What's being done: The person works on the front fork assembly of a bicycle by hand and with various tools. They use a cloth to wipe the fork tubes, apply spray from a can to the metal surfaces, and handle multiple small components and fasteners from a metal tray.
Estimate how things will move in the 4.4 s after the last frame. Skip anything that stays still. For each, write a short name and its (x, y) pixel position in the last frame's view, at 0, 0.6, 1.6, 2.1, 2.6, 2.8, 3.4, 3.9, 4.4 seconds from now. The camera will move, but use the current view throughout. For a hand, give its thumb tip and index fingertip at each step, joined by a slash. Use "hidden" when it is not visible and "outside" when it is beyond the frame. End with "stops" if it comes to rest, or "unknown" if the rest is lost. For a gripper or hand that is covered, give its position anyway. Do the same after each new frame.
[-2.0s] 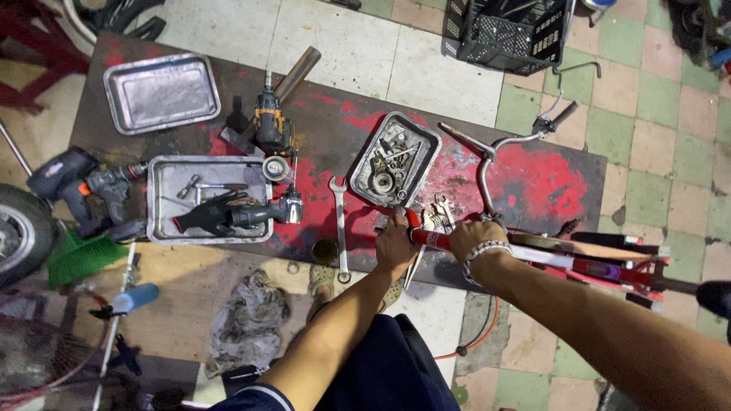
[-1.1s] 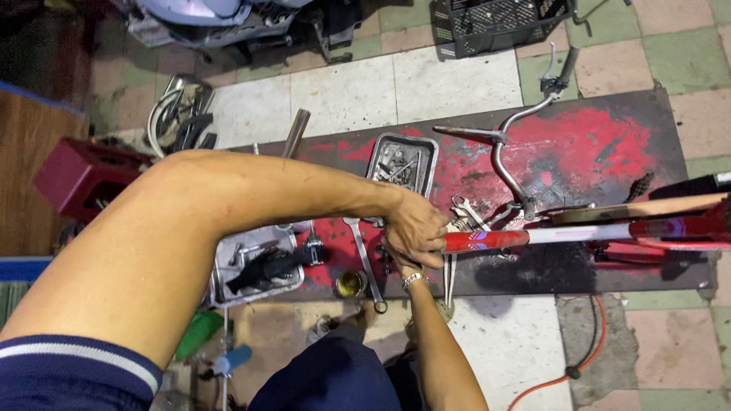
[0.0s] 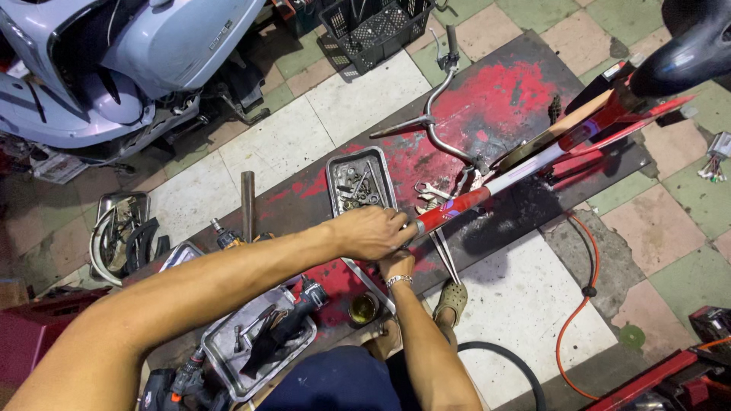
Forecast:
red and white bicycle frame with saddle: (543, 159) (539, 165) (549, 162) (537, 160) (534, 164) (520, 167) (486, 170) (480, 171) (511, 144)
black threaded headset cup: (408, 226) (398, 256) (403, 258) (390, 246) (375, 234) stops
left hand: (396, 245)/(403, 225) (390, 249)/(417, 240) (402, 254)/(420, 244) (418, 242)/(391, 239) (474, 227)/(456, 193) (524, 189)/(508, 152) (573, 135)/(558, 115) (576, 129)/(564, 112) (552, 125)/(539, 110)
right hand: (379, 247)/(386, 245) (370, 253)/(381, 246) (370, 252)/(387, 244) (384, 243)/(394, 234) (456, 241)/(457, 237) (549, 183)/(540, 186) (531, 142)/(529, 143) (533, 144)/(533, 141) (535, 146)/(533, 147)

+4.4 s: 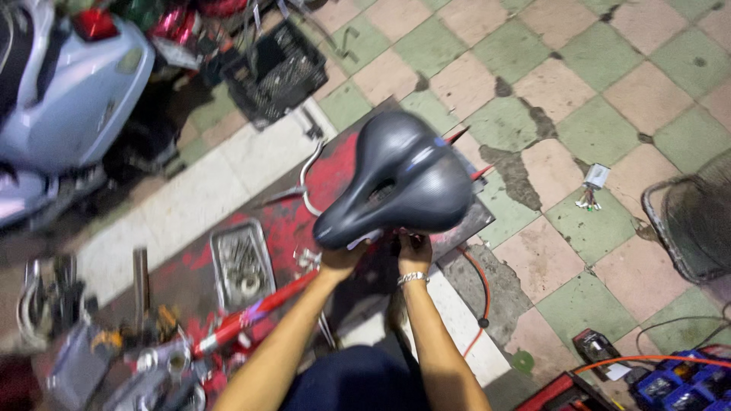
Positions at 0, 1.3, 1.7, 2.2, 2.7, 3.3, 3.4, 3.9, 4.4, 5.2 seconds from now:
red and white bicycle frame with saddle: (360, 242) (372, 233) (376, 237) (318, 255) (321, 263) (327, 261) (327, 260) (332, 257) (323, 259) (312, 268)
black threaded headset cup: (175, 361) hidden hidden hidden (166, 372) (170, 371) (171, 371) (175, 370) (160, 379) hidden
left hand: (372, 239)/(364, 221) (229, 343)/(238, 321) (251, 346)/(252, 320) (198, 355)/(201, 332) (177, 360)/(195, 344) (209, 358)/(186, 347) (204, 354)/(191, 337) (184, 371)/(197, 339) (179, 377)/(190, 345) (164, 378)/(180, 362)
right hand: (401, 231)/(405, 229) (272, 311)/(281, 295) (268, 305)/(277, 290) (221, 320)/(233, 310) (223, 329)/(233, 317) (222, 329)/(242, 310) (223, 330)/(243, 312) (231, 327)/(237, 315) (229, 331)/(238, 321) (222, 333)/(237, 316)

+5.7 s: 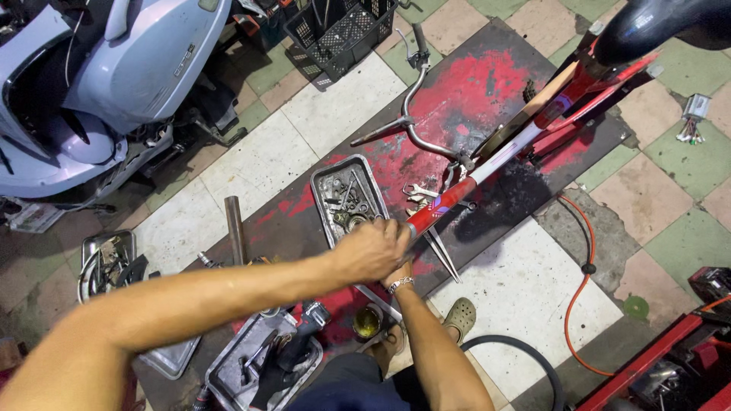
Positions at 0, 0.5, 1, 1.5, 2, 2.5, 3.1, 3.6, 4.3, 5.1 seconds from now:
red and white bicycle frame with saddle: (522, 139) (532, 127) (535, 135) (533, 131) (531, 128) (531, 126) (533, 125) (536, 125) (458, 124) (440, 129)
black threaded headset cup: hidden hidden hidden hidden hidden hidden (404, 234) (392, 227) (378, 218) hidden
left hand: (394, 251)/(395, 230) (417, 243)/(392, 230) (398, 256)/(412, 231) (413, 249)/(412, 229) (416, 251)/(393, 231) (392, 239)/(403, 224) (398, 240)/(407, 218) (408, 239)/(391, 220) (349, 234)/(363, 247) (353, 228)/(369, 242)
right hand: (373, 247)/(383, 227) (379, 246)/(388, 230) (377, 249)/(383, 238) (377, 247)/(388, 231) (377, 249)/(384, 236) (379, 248)/(389, 243) (380, 246)/(390, 238) (381, 242)/(391, 236) (361, 233)/(393, 229) (385, 233)/(394, 221)

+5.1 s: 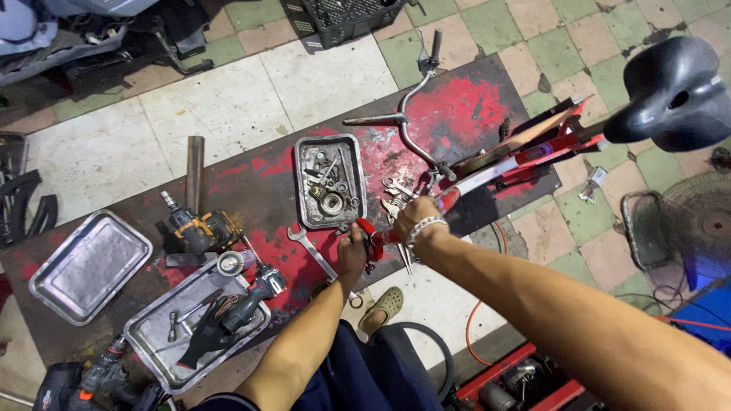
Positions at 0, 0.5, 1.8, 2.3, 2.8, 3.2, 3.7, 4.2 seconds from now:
right hand: (414, 246)/(423, 236) (406, 252)/(422, 246) (403, 240)/(417, 236) (398, 237)/(425, 238) (404, 243)/(420, 222) (420, 246)/(428, 240) (397, 239)/(427, 232) (398, 241)/(425, 246)

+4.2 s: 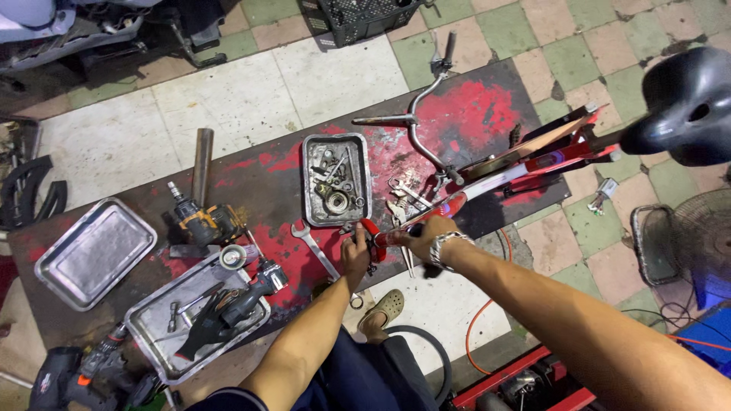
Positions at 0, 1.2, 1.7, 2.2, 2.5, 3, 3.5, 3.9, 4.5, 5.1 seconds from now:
left hand: (361, 224)/(365, 242) (358, 225)/(359, 242) (357, 226)/(356, 238) (354, 225)/(357, 243) (354, 225)/(359, 242) (355, 225)/(362, 241) (357, 229)/(354, 224) (354, 226)/(357, 242) stops
right hand: (399, 241)/(426, 247) (395, 235)/(427, 240) (401, 245)/(430, 239) (408, 247)/(416, 237) (404, 241)/(415, 234) (402, 240)/(414, 220) (397, 247)/(420, 231) (411, 249)/(423, 222) (418, 242)/(406, 230) (406, 249)/(402, 215)

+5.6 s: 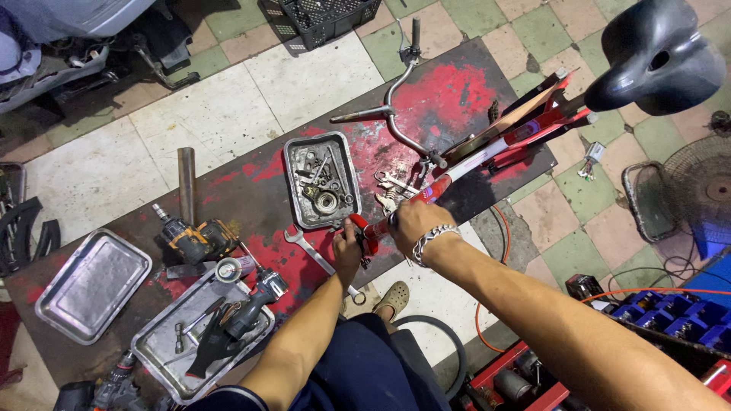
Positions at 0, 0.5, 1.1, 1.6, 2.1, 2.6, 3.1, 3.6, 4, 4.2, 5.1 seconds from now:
red and white bicycle frame with saddle: (490, 152) (488, 153) (498, 151) (498, 151) (498, 151) (503, 144) (507, 142) (509, 139) (518, 137) (521, 133) (533, 120)
red bicycle front fork: (364, 228) (364, 229) (369, 229) (372, 235) (394, 227) (390, 224) (388, 225) (388, 224) (387, 234) (384, 233) (377, 246)
black threaded headset cup: (393, 221) (396, 223) (460, 197) (424, 167) (374, 189) (364, 186) stops
left hand: (352, 223)/(353, 223) (352, 223)/(353, 225) (353, 219)/(355, 236) (355, 228)/(357, 243) (378, 218)/(372, 233) (376, 216)/(381, 231) (378, 214)/(369, 230) (384, 214)/(382, 230) (380, 219)/(374, 239) (376, 221)/(374, 239) (365, 232)/(371, 245)
right hand: (398, 237)/(404, 211) (395, 236)/(398, 200) (434, 195)/(448, 191) (411, 179)/(418, 166) (374, 196)/(371, 187) (445, 220)/(419, 194) (432, 209)/(410, 198) (449, 205)/(424, 196) (470, 197)/(444, 186) (479, 190)/(453, 175) (497, 173)/(472, 149)

